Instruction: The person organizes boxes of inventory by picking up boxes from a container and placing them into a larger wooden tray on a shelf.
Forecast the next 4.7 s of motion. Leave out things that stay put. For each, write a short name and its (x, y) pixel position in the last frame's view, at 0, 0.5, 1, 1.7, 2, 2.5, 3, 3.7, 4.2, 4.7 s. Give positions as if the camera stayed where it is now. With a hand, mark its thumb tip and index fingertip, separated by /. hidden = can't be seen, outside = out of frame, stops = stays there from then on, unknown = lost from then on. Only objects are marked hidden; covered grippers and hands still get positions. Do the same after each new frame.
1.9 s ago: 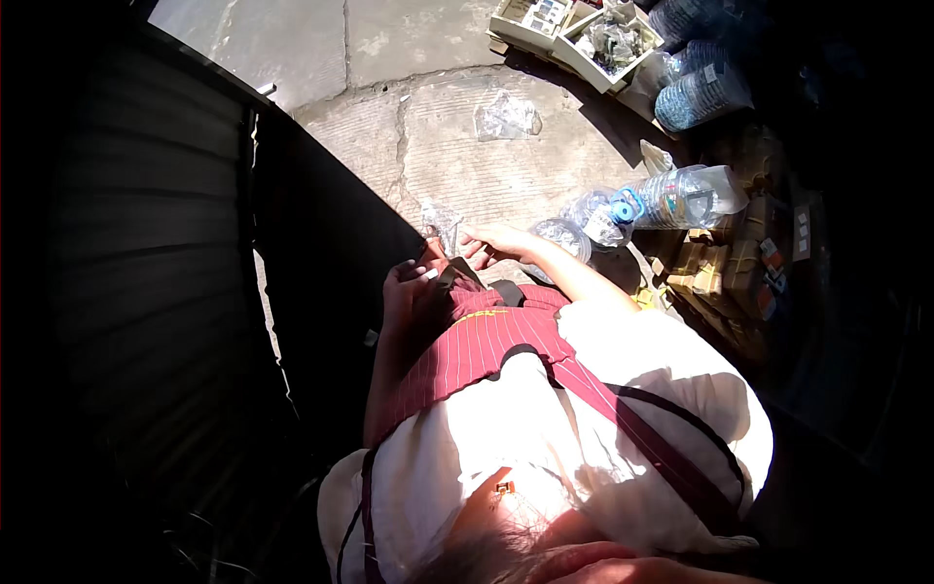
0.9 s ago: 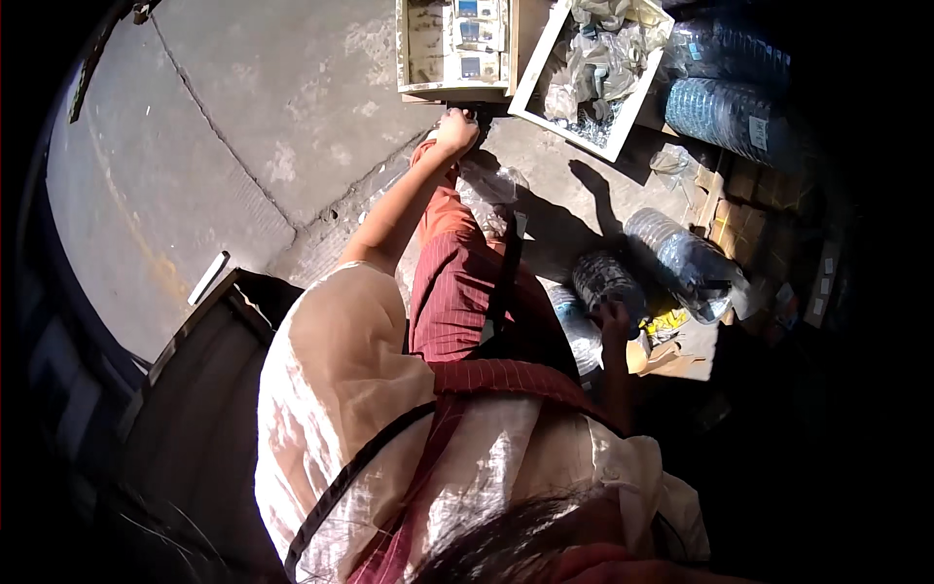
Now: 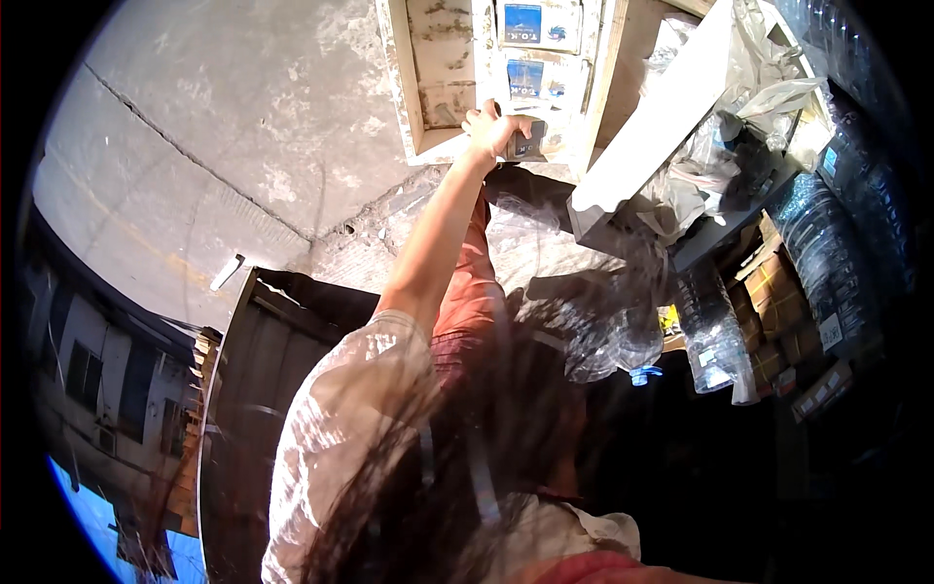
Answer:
stack of white and blue boxes: (534, 137) (517, 136) (359, 207) (394, 208) (400, 201) (398, 202) (397, 206) (410, 186) (405, 183) (401, 184)
left hand: (524, 134)/(501, 112) (510, 151)/(480, 117) (356, 229)/(347, 190) (401, 225)/(389, 196) (407, 217)/(393, 190) (411, 214)/(399, 186) (409, 213)/(399, 183) (415, 190)/(411, 159) (410, 191)/(403, 162) (405, 192)/(400, 163)
right hand: (566, 391)/(563, 387) (579, 300)/(576, 291) (458, 119)/(460, 115) (465, 120)/(470, 106) (472, 112)/(475, 96) (479, 106)/(478, 94) (473, 108)/(473, 96) (472, 144)/(489, 99) (555, 92)/(538, 68) (511, 123)/(532, 83)

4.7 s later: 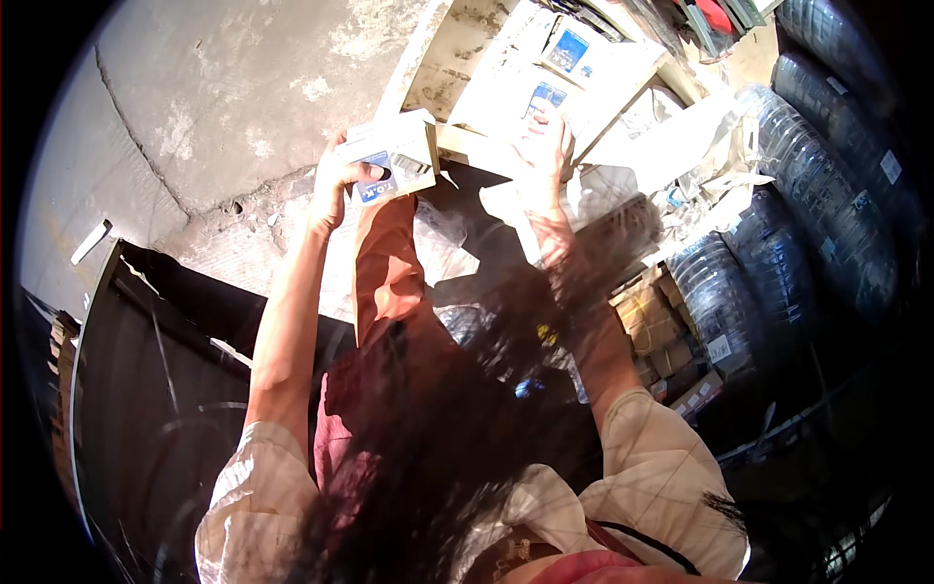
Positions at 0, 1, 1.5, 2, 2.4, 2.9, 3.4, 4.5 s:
stack of white and blue boxes: (391, 158) (387, 156) (383, 158) (479, 333) (483, 464) (477, 478) (497, 475) (561, 453)
stack of white and blue boxes: (549, 107) (545, 106) (530, 142) (504, 421) (378, 501) (362, 494) (398, 490) (545, 454)
left hand: (373, 170)/(366, 135) (364, 170)/(362, 130) (353, 173)/(366, 126) (456, 355)/(494, 281) (485, 472)/(485, 463) (486, 485)/(487, 471) (503, 480)/(503, 471) (560, 457)/(564, 451)
right hand: (512, 131)/(544, 103) (550, 114)/(519, 96) (534, 161)/(518, 129) (496, 426)/(497, 398) (384, 498)/(390, 479) (349, 495)/(357, 482) (390, 491)/(395, 481) (540, 455)/(543, 451)

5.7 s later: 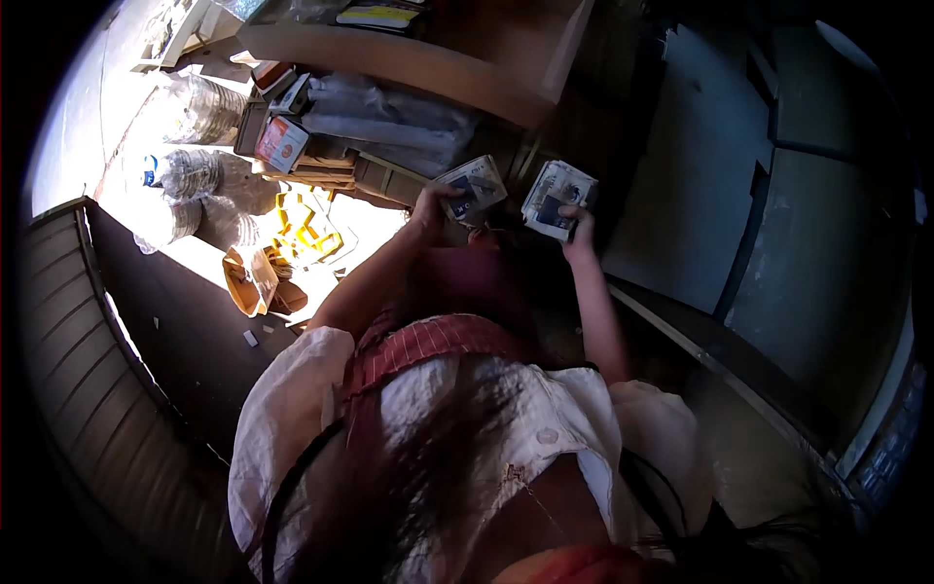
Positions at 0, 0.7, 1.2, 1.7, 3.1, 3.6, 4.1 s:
stack of white and blue boxes: (471, 188) (485, 156) (490, 151) hidden hidden hidden hidden
stack of white and blue boxes: (560, 200) (536, 130) (534, 128) hidden hidden hidden hidden
left hand: (455, 190)/(474, 188) (464, 179)/(445, 183) (434, 368)/(439, 366) (361, 399)/(365, 403) (134, 352)/(137, 351) (90, 161)/(94, 159) (173, 42)/(172, 45)
right hand: (562, 210)/(559, 194) (539, 116)/(531, 120) (489, 173)/(485, 160) (437, 258)/(440, 251) (162, 255)/(163, 254) (126, 161)/(130, 155) (123, 76)/(131, 66)

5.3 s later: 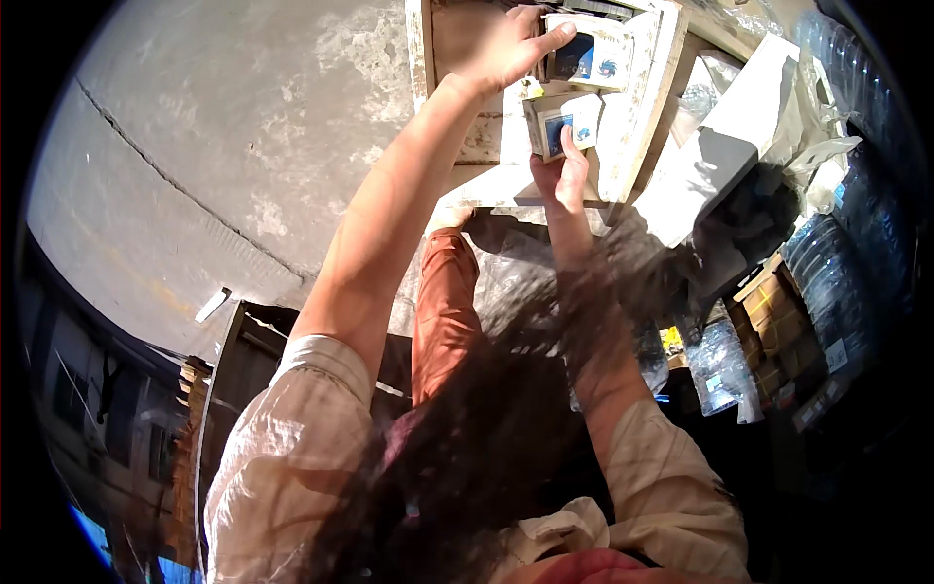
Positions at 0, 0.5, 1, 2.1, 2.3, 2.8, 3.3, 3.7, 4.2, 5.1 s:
stack of white and blue boxes: (563, 124) (586, 133) (579, 122) (598, 284) (605, 379) (530, 486) (489, 520) (526, 511) (585, 500) (679, 458)
stack of white and blue boxes: (587, 54) (566, 80) (574, 61) (598, 236) (638, 348) (578, 496) (518, 520) (549, 511) (599, 502) (681, 480)
left hand: (570, 38)/(562, 8) (537, 99)/(525, 72) (570, 65)/(524, 32) (594, 286)/(562, 210) (617, 436)/(619, 372) (563, 535)/(593, 525) (516, 536)/(527, 514) (548, 519)/(556, 500) (598, 505)/(595, 499) (681, 479)/(685, 472)
right hand: (571, 125)/(564, 116) (592, 135)/(582, 120) (582, 126)/(580, 103) (598, 291)/(596, 243) (608, 402)/(612, 360) (536, 515)/(543, 495) (492, 523)/(495, 508) (526, 511)/(528, 504) (581, 505)/(584, 496) (672, 463)/(677, 459)

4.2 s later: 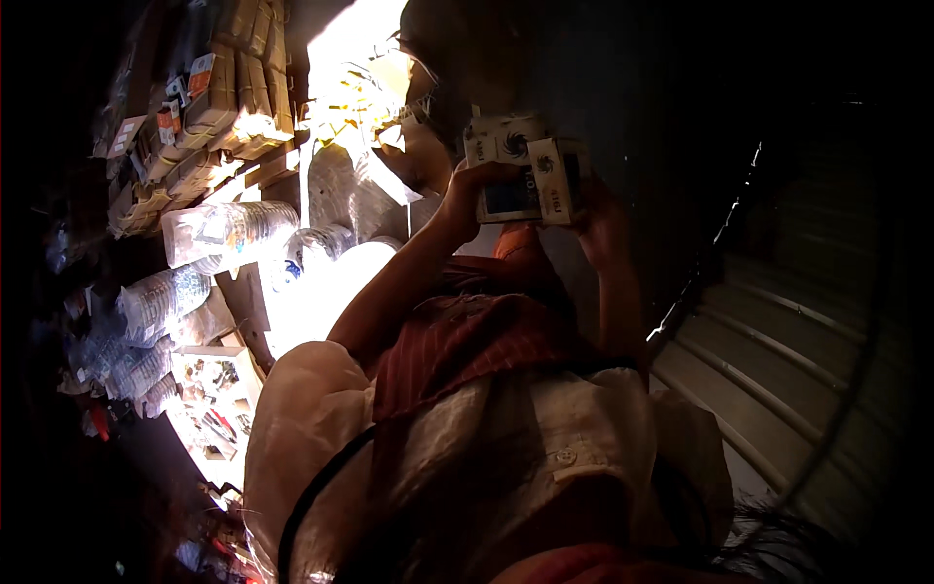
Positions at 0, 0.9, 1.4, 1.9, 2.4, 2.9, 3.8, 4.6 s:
stack of white and blue boxes: (552, 181) outside outside outside outside (179, 12) (179, 12) hidden
stack of white and blue boxes: (505, 161) outside outside outside outside stops
left hand: (503, 166)/(521, 163) outside outside outside outside outside/(220, 0) (259, 37)/(270, 44) (185, 147)/(205, 143)
right hand: (583, 181)/(576, 162) outside outside unknown

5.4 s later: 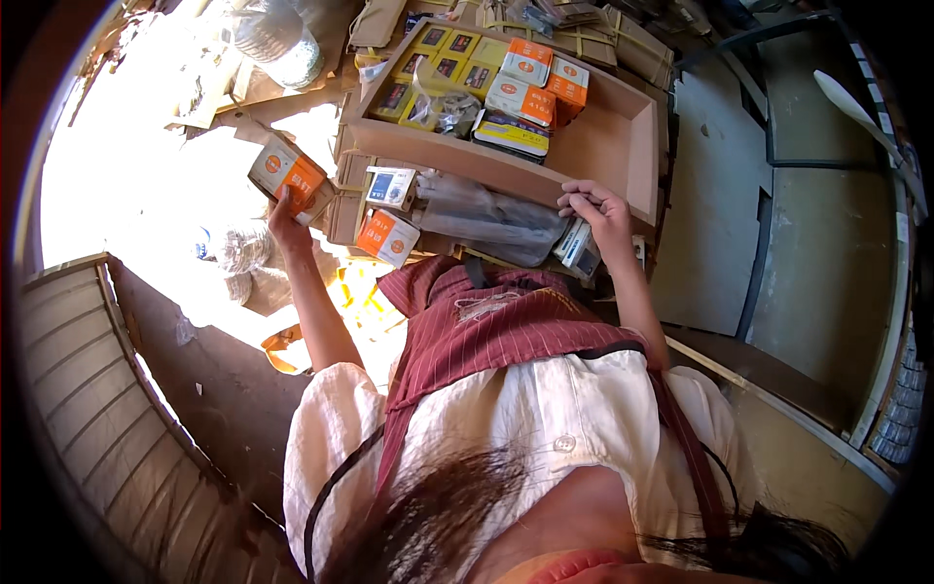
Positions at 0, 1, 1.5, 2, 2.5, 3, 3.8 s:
stack of orange and white boxes: (290, 178) (610, 74) (584, 141) (564, 140) (575, 134) (572, 151) (572, 151)
stack of orange and white boxes: (387, 237) (387, 237) (387, 237) (387, 237) (387, 237) (385, 232) (468, 190)
left hand: (285, 190)/(287, 178) (479, 108)/(467, 91) (476, 114)/(476, 102) (484, 111)/(481, 101) (393, 134)/(377, 123) (390, 247)/(386, 241) (446, 193)/(448, 180)
right hand: (571, 196)/(563, 188) (612, 58)/(603, 61) (583, 126)/(574, 132) (560, 175)/(568, 165) (576, 162)/(597, 136) (518, 199)/(508, 189) (499, 223)/(502, 159)

